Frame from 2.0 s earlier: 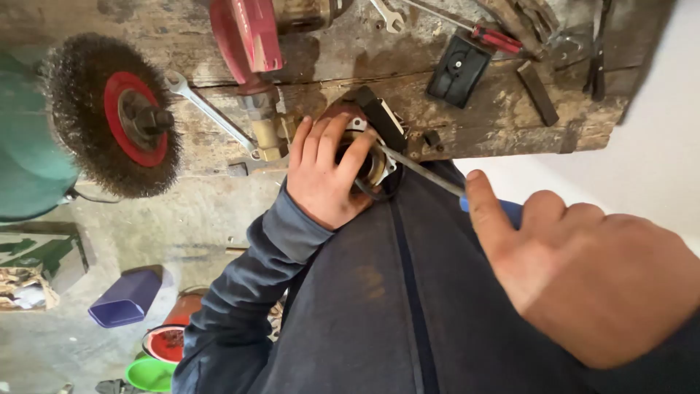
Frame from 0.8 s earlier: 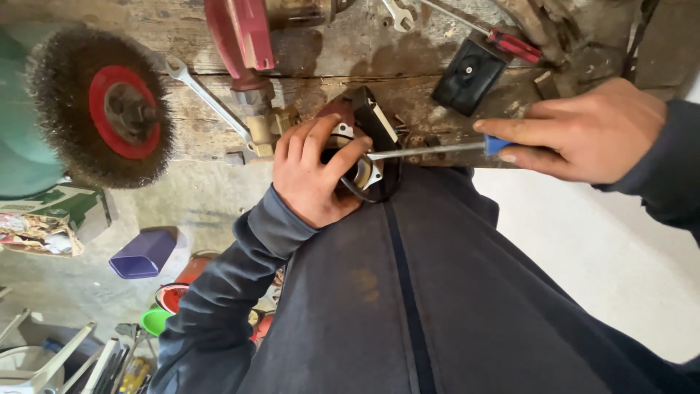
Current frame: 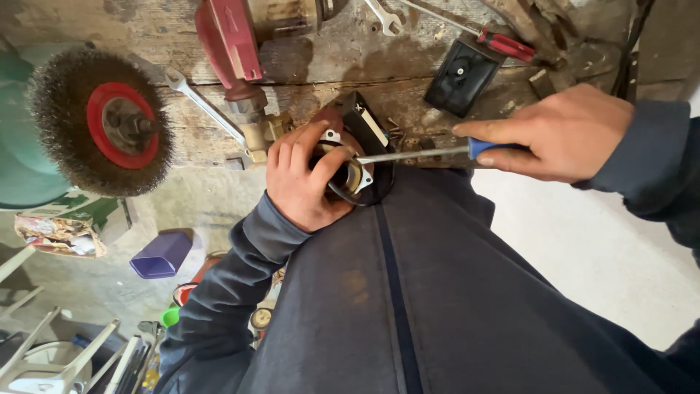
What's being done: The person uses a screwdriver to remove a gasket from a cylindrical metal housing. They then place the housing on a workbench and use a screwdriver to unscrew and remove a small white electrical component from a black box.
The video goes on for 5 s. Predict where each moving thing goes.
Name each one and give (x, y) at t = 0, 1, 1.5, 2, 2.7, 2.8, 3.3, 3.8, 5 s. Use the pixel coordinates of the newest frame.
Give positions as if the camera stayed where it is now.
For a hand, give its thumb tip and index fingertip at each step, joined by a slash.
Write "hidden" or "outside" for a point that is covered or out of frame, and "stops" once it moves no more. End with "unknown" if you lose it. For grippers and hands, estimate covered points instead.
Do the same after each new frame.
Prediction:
blue-handled flat screwdriver: (446, 151) (433, 150) (418, 154) (416, 167) (437, 167) (445, 164) (445, 160) (450, 157) (447, 150)
red cylindrical motor housing with black box: (345, 144) (340, 142) (338, 146) (337, 144) (328, 144) (326, 142) stops
tan ring gasket: (339, 169) (336, 179) (336, 187) (335, 187) (330, 183) (330, 181) (330, 172) (329, 168) (324, 164)
left hand: (348, 195)/(345, 146) (339, 198)/(331, 161) (348, 207)/(331, 180) (312, 192)/(321, 186) (315, 213)/(322, 196) (309, 207)/(318, 192) (306, 172)/(305, 169) (322, 155)/(312, 148) (313, 150)/(310, 146)
right hand: (489, 164)/(458, 127) (489, 162)/(443, 123) (468, 160)/(421, 128) (476, 152)/(439, 140) (491, 164)/(470, 136) (497, 158)/(479, 132) (494, 179)/(483, 144) (505, 179)/(488, 147) (490, 173)/(484, 134)

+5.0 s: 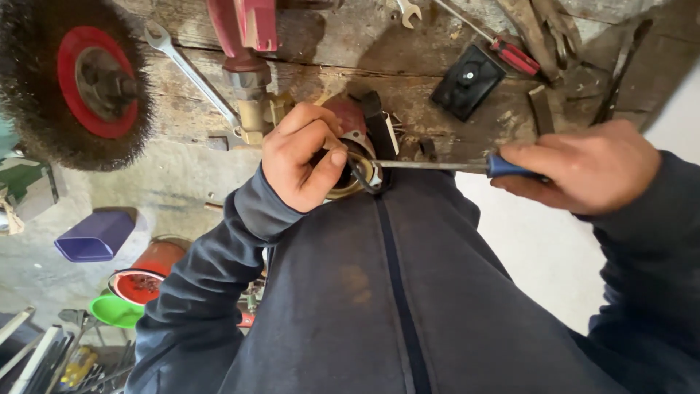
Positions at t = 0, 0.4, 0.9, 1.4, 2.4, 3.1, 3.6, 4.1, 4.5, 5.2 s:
blue-handled flat screwdriver: (462, 167) (461, 154) (451, 153) (473, 172) (435, 226) (394, 243) (411, 230) (404, 222) (398, 223) (387, 217)
tan ring gasket: (350, 170) (348, 172) (343, 164) (341, 171) (338, 164) (335, 158) stops
left hand: (341, 154)/(337, 150) (340, 154)/(333, 149) (343, 154)/(344, 142) (331, 137)/(340, 126) (337, 192)/(371, 135) (335, 179)/(366, 125) (329, 186)/(364, 131) (331, 183)/(368, 133) (329, 182)/(370, 141) (332, 179)/(370, 138)
right hand: (504, 193)/(501, 154) (524, 172)/(526, 134) (498, 166)/(485, 140) (515, 205)/(521, 167) (469, 279)/(469, 227) (430, 312)/(426, 260) (440, 286)/(441, 238) (430, 255)/(437, 227) (417, 259)/(427, 231) (393, 249)/(408, 246)

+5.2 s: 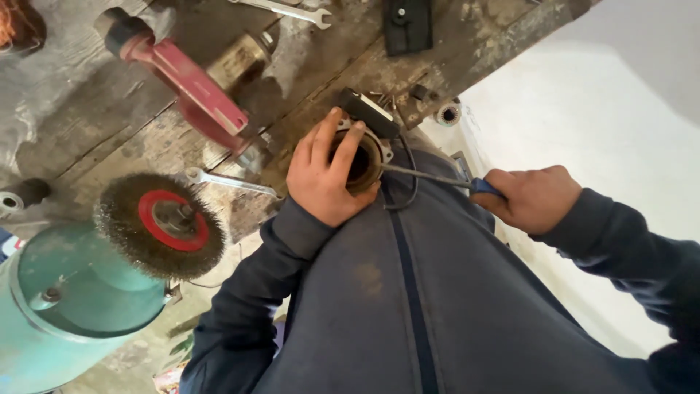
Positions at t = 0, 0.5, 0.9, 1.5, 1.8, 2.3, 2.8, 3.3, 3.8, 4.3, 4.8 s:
blue-handled flat screwdriver: (451, 181) (451, 184) (441, 177) (443, 181) (425, 170) (433, 157) (439, 151) (432, 149) (447, 137) (444, 118) (377, 46)
red cylindrical motor housing with black box: (357, 149) (359, 152) (357, 152) (355, 149) (353, 148) (331, 133) (330, 135) (327, 135) (321, 139) (300, 139) (280, 152)
tan ring gasket: (353, 160) (355, 162) (353, 162) (351, 161) (352, 162) (346, 163) (342, 164) (338, 166) (336, 170) (311, 174) (308, 168)
left hand: (370, 178)/(361, 124) (373, 183)/(360, 126) (373, 181)/(361, 124) (370, 183)/(356, 123) (371, 182)/(359, 124) (360, 178)/(340, 141) (372, 168)/(350, 165) (369, 171)/(353, 173) (365, 183)/(344, 179) (290, 231)/(315, 188) (302, 207)/(318, 175)
right hand: (477, 202)/(492, 191) (478, 199)/(484, 205) (470, 198)/(490, 187) (468, 200)/(480, 201) (442, 185)/(455, 175) (456, 176)/(462, 174) (457, 180)/(462, 181) (449, 185)/(455, 183) (462, 172)/(466, 165) (466, 149)/(475, 140) (418, 70)/(418, 69)

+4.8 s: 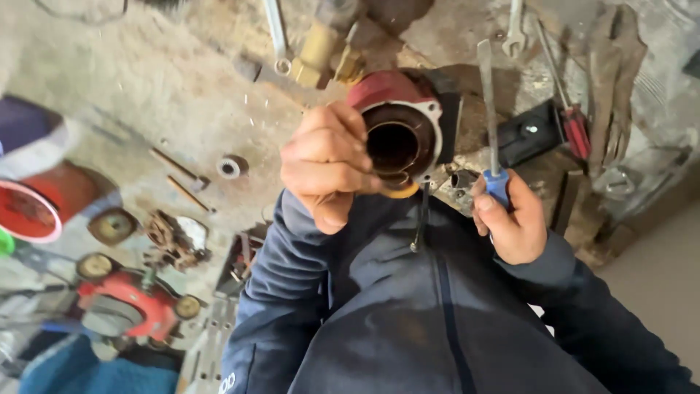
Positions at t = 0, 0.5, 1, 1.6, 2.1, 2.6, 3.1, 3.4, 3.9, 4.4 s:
blue-handled flat screwdriver: (493, 142) (491, 140) (488, 140) (486, 140) (495, 135) (501, 206) (446, 225) (407, 234) (413, 261) (400, 254)
red cylindrical motor housing with black box: (394, 129) (405, 107) (419, 121) (421, 121) (432, 108) (389, 116) (372, 126) (361, 125) (388, 114) (390, 124)
tan ring gasket: (392, 183) (396, 165) (411, 178) (413, 175) (416, 161) (379, 123) (364, 131) (354, 122) (376, 113) (379, 125)
left hand: (346, 212)/(374, 184) (317, 225)/(378, 175) (343, 240)/(386, 194) (351, 223)/(382, 188) (388, 160)/(377, 155) (389, 95)/(403, 65) (387, 93)/(408, 80) (423, 88)/(419, 65) (438, 65)/(440, 50) (446, 82)/(458, 66)
right hand: (483, 199)/(479, 191) (482, 194)/(481, 187) (482, 191)/(485, 186) (483, 190)/(484, 182) (489, 190)/(500, 169) (539, 237)/(548, 203) (482, 268)/(498, 226) (456, 295)/(466, 247) (430, 327)/(454, 279) (396, 290)/(424, 270)

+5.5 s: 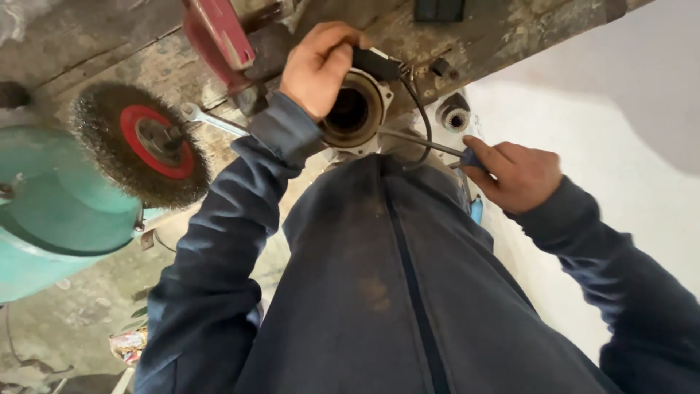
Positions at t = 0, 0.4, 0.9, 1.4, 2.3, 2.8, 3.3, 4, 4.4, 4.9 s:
blue-handled flat screwdriver: (443, 149) (440, 147) (446, 110) (436, 124) (432, 116) (440, 108) (432, 112) (425, 115) (425, 121) (437, 107)
red cylindrical motor housing with black box: (352, 103) (345, 99) (345, 93) (345, 92) (339, 82) (342, 80) (340, 75) (332, 78) (334, 74) (334, 71)
tan ring gasket: (349, 109) (341, 107) (342, 102) (342, 102) (337, 89) (339, 86) (337, 81) (328, 85) (332, 79) (332, 78)
left hand: (342, 48)/(357, 39) (329, 51)/(343, 40) (326, 41)/(339, 33) (325, 44)/(338, 41) (310, 28)/(325, 39) (301, 28)/(316, 36) (300, 21)/(313, 26) (287, 29)/(299, 26) (289, 26)/(298, 25) (290, 29)/(305, 24)
right hand: (462, 168)/(463, 138) (463, 171)/(467, 139) (490, 121)/(471, 88) (467, 136)/(461, 109) (460, 130)/(455, 105) (465, 121)/(455, 93) (457, 128)/(454, 101) (452, 132)/(445, 105) (445, 138)/(444, 110) (472, 121)/(463, 87)

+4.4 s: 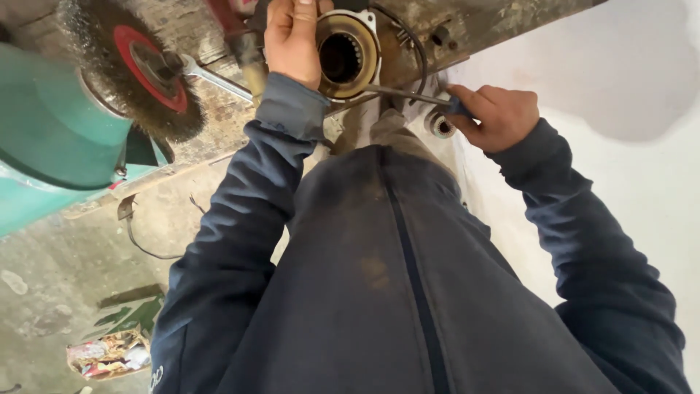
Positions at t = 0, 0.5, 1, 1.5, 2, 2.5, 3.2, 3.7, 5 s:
blue-handled flat screwdriver: (431, 100) (445, 83) (436, 93) (418, 127) (416, 114) (414, 119) (423, 101) (450, 69) outside
red cylindrical motor housing with black box: (342, 54) (342, 52) (343, 55) (344, 53) (339, 47) (343, 49) (362, 43) (343, 66) (343, 79)
tan ring gasket: (341, 57) (341, 57) (340, 59) (342, 56) (338, 49) (342, 50) (297, 83) (288, 180) outside
left hand: outside/(312, 1) (304, 4)/(318, 1) (304, 8)/(314, 2) (298, 8)/(310, 6) (285, 14)/(293, 3) (280, 17)/(301, 10) (322, 37)/(309, 10) (303, 148)/(298, 122) (376, 86)/(322, 64)
right hand: (449, 118)/(451, 89) (478, 98)/(471, 63) (462, 113)/(453, 80) (428, 148)/(435, 121) (434, 140)/(442, 106) (435, 146)/(441, 113) (436, 139)/(442, 111) (459, 109)/(460, 92) outside

